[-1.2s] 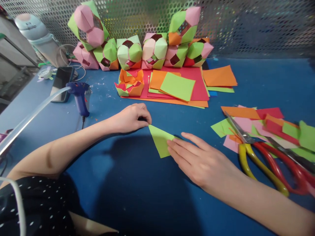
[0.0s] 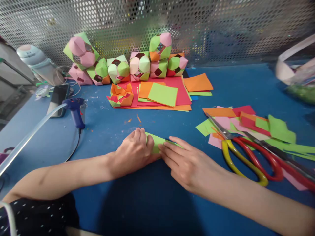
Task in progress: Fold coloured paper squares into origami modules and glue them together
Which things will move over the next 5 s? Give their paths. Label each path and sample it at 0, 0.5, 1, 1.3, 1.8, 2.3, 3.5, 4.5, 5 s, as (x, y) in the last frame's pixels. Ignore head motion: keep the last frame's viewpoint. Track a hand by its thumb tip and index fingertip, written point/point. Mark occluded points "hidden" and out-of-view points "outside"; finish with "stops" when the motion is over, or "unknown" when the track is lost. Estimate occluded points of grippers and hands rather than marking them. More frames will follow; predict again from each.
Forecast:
light green paper square: (157, 144) (160, 146) (163, 145) (161, 147) (158, 122) (165, 128) (160, 144) (160, 138) (158, 145)
left hand: (160, 155)/(150, 137) (158, 157)/(151, 138) (159, 155)/(153, 137) (156, 147)/(157, 136) (147, 123)/(147, 120) (160, 142)/(157, 128) (150, 128)/(148, 122) (142, 132)/(150, 127) (138, 133)/(147, 137)
right hand: (168, 163)/(160, 155) (180, 152)/(173, 151) unknown

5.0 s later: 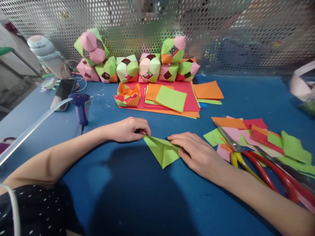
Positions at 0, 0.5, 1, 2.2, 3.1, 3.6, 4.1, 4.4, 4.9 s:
light green paper square: (163, 150) (160, 151) (161, 151) (166, 154) (165, 152) (167, 148) (165, 148) (169, 150) (164, 152)
left hand: (143, 136)/(152, 140) (143, 137)/(149, 142) (144, 137)/(148, 141) (163, 165)/(163, 166) (164, 172)/(161, 169) (176, 202)/(160, 175) (178, 208)/(160, 177) (180, 203)/(163, 168) (169, 181)/(150, 154)
right hand: (181, 147)/(169, 145) (179, 159)/(163, 155) (176, 158)/(165, 156) (176, 160)/(167, 155) (177, 159)/(168, 155) (187, 153)/(177, 149) (175, 167)/(167, 146) (184, 163)/(178, 147) (186, 165)/(178, 149)

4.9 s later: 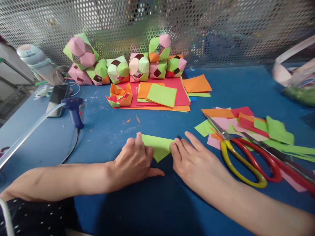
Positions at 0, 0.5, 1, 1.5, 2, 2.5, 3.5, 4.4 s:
light green paper square: (158, 147) (159, 146) (159, 146) (157, 142) (162, 141) (160, 136) (151, 144) (153, 148)
left hand: (164, 174)/(145, 150) (163, 168)/(140, 149) (157, 155)/(138, 145) (145, 136)/(151, 129) (148, 139)/(151, 133) (151, 132)/(148, 133) (140, 130)/(146, 128) (144, 138)/(153, 138)
right hand: (179, 158)/(171, 143) (187, 157)/(178, 143) (182, 154)/(176, 143) (171, 141)/(177, 145) (173, 130)/(178, 141) (170, 133)/(169, 126) (168, 145)/(158, 131) (168, 149)/(155, 140)

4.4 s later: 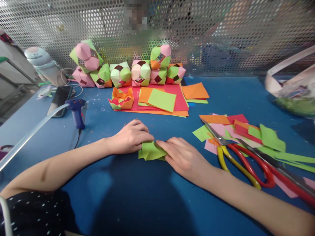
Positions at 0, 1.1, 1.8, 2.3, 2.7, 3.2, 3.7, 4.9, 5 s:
light green paper square: (153, 151) (159, 138) (158, 145) (155, 154) (154, 155) (159, 140) (161, 139) (155, 150) (155, 151)
left hand: (145, 140)/(153, 141) (150, 133)/(147, 127) (146, 137)/(148, 133) (142, 140)/(153, 142) (144, 144)/(149, 148) (144, 130)/(147, 127) (146, 128)/(143, 126) (144, 137)/(144, 141) (144, 137)/(143, 141)
right hand: (167, 152)/(155, 143) (171, 137)/(169, 129) (167, 145)/(163, 138) (167, 148)/(155, 141) (168, 151)/(155, 146) (171, 140)/(169, 142) (167, 139)/(168, 141) (167, 151)/(159, 150) (167, 151)/(159, 151)

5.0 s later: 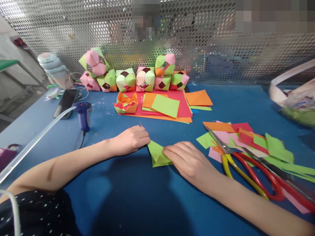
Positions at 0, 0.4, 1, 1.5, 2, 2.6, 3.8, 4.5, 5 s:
light green paper square: (158, 155) (159, 156) (159, 140) (153, 144) (158, 148) (163, 155) (164, 150) (157, 146) (161, 155)
left hand: (148, 142)/(147, 145) (148, 142)/(146, 145) (159, 141)/(164, 129) (156, 145)/(159, 135) (159, 153)/(163, 141) (161, 153)/(161, 148) (151, 131)/(147, 139) (155, 143)/(159, 135) (159, 149)/(163, 142)
right hand: (171, 157)/(163, 156) (176, 156)/(169, 162) (171, 143)/(184, 155) (166, 146)/(166, 145) (163, 144)/(164, 143) (168, 148)/(164, 149) (171, 147)/(167, 149) (192, 143)/(187, 140) (171, 149)/(172, 151)

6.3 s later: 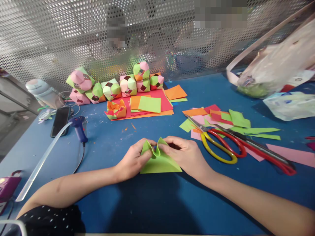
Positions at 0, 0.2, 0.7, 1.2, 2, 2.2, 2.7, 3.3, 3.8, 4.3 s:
left hand: (153, 150)/(158, 149) (153, 152)/(155, 157) (153, 153)/(153, 158) (154, 154)/(150, 159) (151, 148)/(147, 154) (151, 148)/(147, 153) (152, 150)/(148, 156) (154, 152)/(157, 153) (153, 153)/(158, 152) (153, 153)/(154, 154)
right hand: (159, 145)/(161, 149) (158, 146)/(164, 151) (158, 147)/(161, 153) (157, 149)/(160, 153) (158, 148)/(165, 154) (158, 149)/(164, 154) (159, 149)/(163, 154) (163, 150)/(156, 153) (167, 152)/(154, 154) (161, 155)/(152, 155)

